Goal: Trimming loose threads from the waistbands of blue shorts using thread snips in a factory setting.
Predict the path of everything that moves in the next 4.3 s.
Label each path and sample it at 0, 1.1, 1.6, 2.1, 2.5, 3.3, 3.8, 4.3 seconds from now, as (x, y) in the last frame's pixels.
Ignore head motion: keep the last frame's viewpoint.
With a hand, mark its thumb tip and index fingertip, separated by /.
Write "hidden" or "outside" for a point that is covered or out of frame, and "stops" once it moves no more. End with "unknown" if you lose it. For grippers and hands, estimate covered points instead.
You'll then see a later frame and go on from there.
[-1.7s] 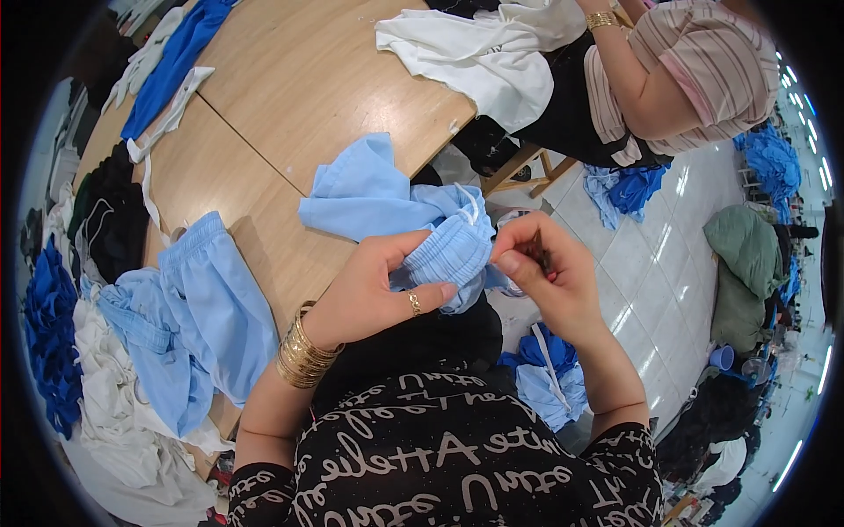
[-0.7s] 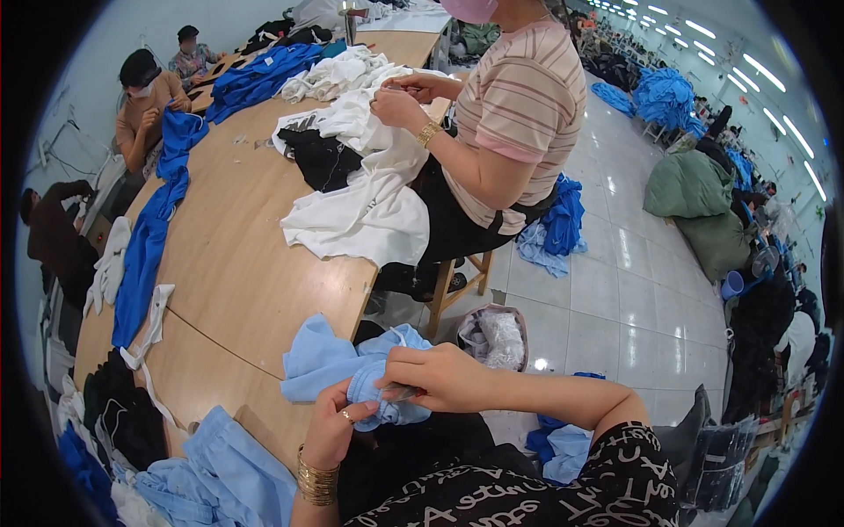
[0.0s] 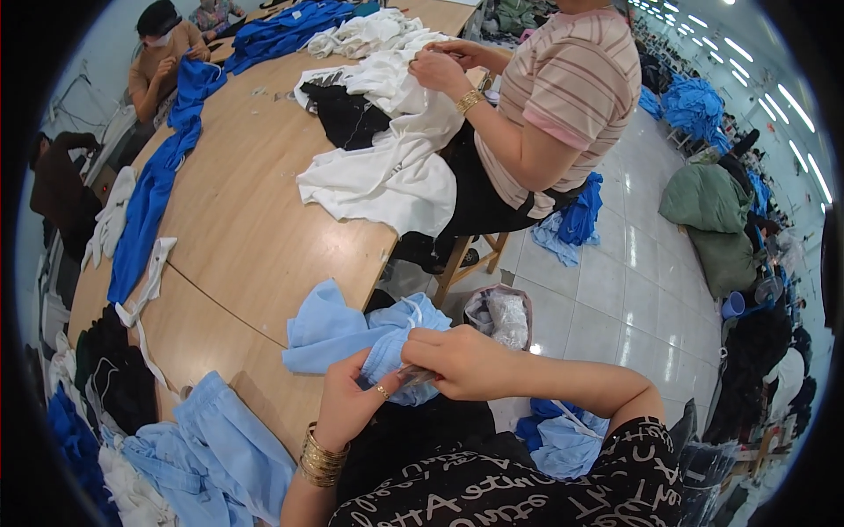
light blue shorts: (369, 340) (354, 343) stops
red-handled thread snips: (414, 375) (470, 324) (440, 327) (454, 308) (436, 366) (432, 372) (431, 372) (438, 369)
left hand: (401, 373)/(399, 356) (399, 372)/(399, 362) (387, 388)/(393, 356) (398, 375)/(398, 368) (392, 369)/(394, 364) (393, 369)/(394, 363) (394, 368)/(396, 363) (386, 359)/(395, 358)
right hand: (422, 373)/(419, 359) (456, 343)/(460, 343) (420, 348)/(409, 341) (424, 321)/(413, 299) (424, 381)/(423, 351) (428, 381)/(425, 359) stops

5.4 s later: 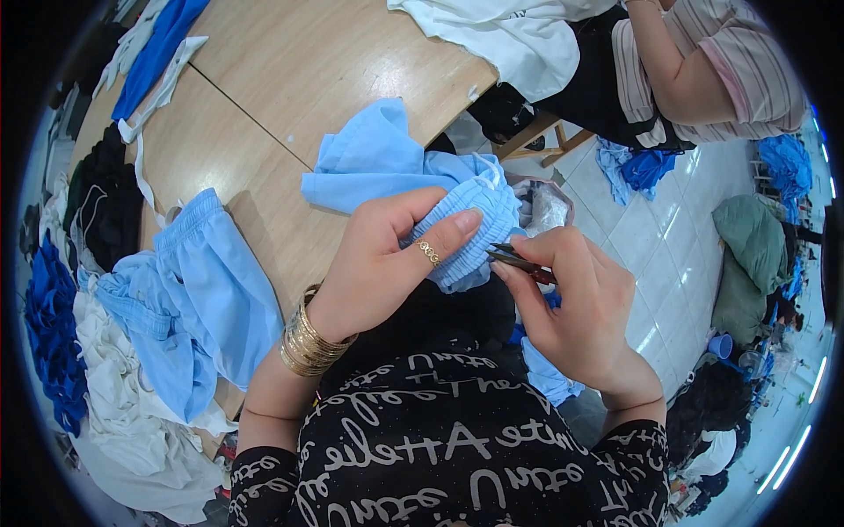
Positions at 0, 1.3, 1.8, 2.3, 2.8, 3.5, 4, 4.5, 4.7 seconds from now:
light blue shorts: (417, 183) (417, 190) (419, 193) (425, 188) (474, 206) (473, 229) (454, 237) (467, 258) (466, 254)
red-handled thread snips: (525, 265) (521, 280) (571, 221) (540, 297) (525, 263) (507, 226) (515, 224) (515, 252) (514, 265)
left hand: (469, 222)/(469, 231) (490, 257)/(482, 244) (487, 284)/(475, 250) (476, 254)/(474, 249) (432, 218)/(427, 205) (456, 227)/(455, 217) (457, 229)/(463, 217) (460, 244)/(472, 229) (456, 229)/(466, 214)
right hand: (507, 270)/(524, 252) (508, 250)/(516, 253) (573, 203)/(557, 225) (505, 272)/(502, 253) (471, 238)/(485, 218) (475, 238)/(484, 229) (486, 226)/(481, 233) (469, 239)/(484, 236) (475, 246)/(485, 248)

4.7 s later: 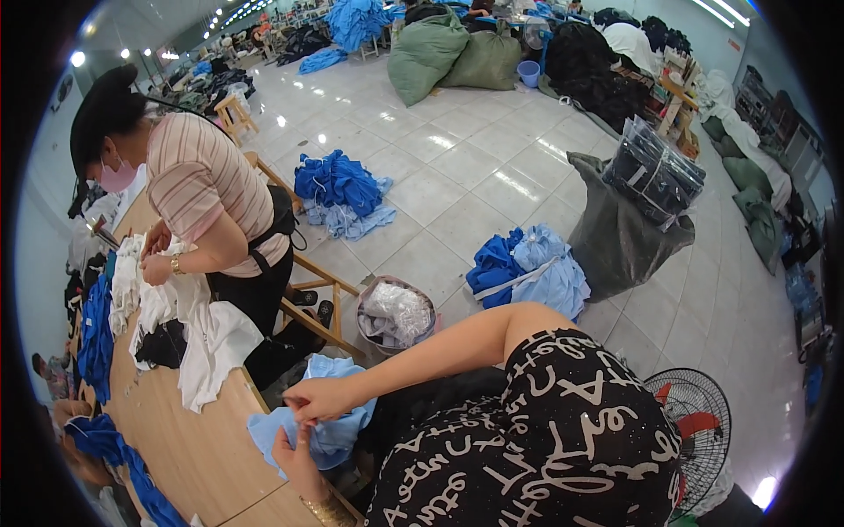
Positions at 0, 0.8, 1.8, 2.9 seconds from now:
light blue shorts: (318, 424) (281, 449) (290, 410) (263, 460)
red-handled thread snips: (300, 408) (306, 429) hidden hidden
left hand: (299, 428)/(297, 418) (291, 443)/(291, 433) (289, 413)/(289, 415) outside
right hand: (305, 421)/(311, 414) (304, 432)/(280, 432) (282, 394)/(285, 392) (248, 420)/(243, 418)

